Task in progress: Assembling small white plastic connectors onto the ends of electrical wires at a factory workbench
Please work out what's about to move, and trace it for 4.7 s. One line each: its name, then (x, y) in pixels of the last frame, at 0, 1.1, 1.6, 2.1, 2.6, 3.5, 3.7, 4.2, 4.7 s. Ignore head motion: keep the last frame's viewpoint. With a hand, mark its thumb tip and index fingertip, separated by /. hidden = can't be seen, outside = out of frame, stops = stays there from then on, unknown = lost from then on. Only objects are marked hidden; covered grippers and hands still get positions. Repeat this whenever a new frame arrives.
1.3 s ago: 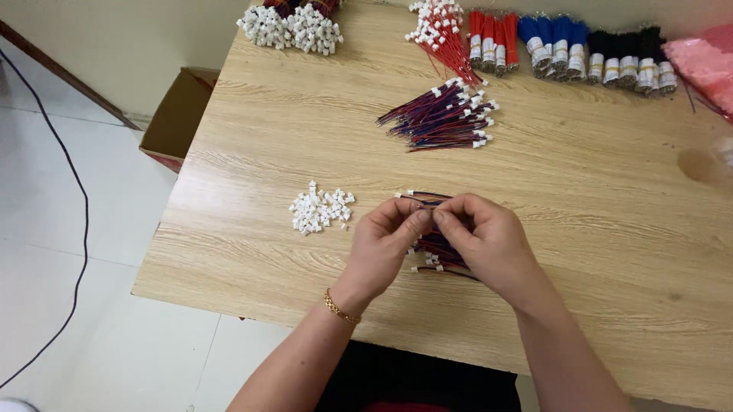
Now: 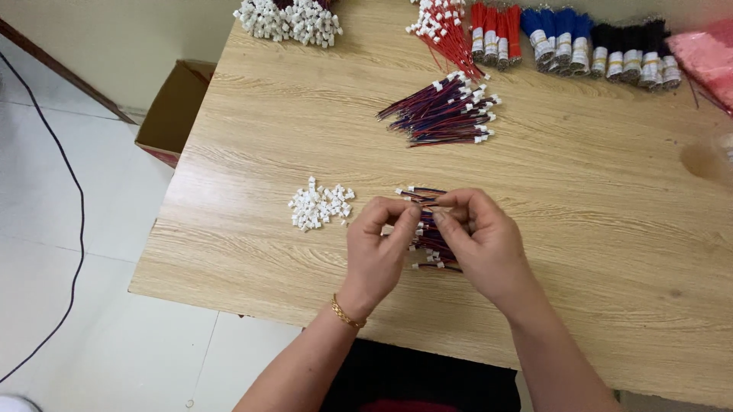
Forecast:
short red, blue and black wire assembly: (435, 207) (447, 231) (450, 232) (443, 232) (445, 231) (447, 242) (450, 243) (446, 228) (437, 220)
small white plastic connector: hidden hidden hidden (413, 223) (414, 223) (421, 233) (424, 234) (416, 220) (413, 215)
left hand: (416, 207)/(419, 208) (364, 206)/(360, 195) (374, 198)/(370, 196) (405, 217)/(413, 213) (406, 214)/(414, 211) (415, 230)/(419, 223) (419, 230)/(424, 226) (409, 214)/(415, 213) (406, 211)/(413, 208)
right hand: (438, 219)/(436, 204) (428, 231)/(427, 232) (426, 234)/(426, 235) (430, 236)/(431, 237) (429, 237)/(430, 239) (432, 247)/(432, 247) (433, 245)/(438, 249) (428, 236)/(422, 225) (429, 220)/(430, 223)

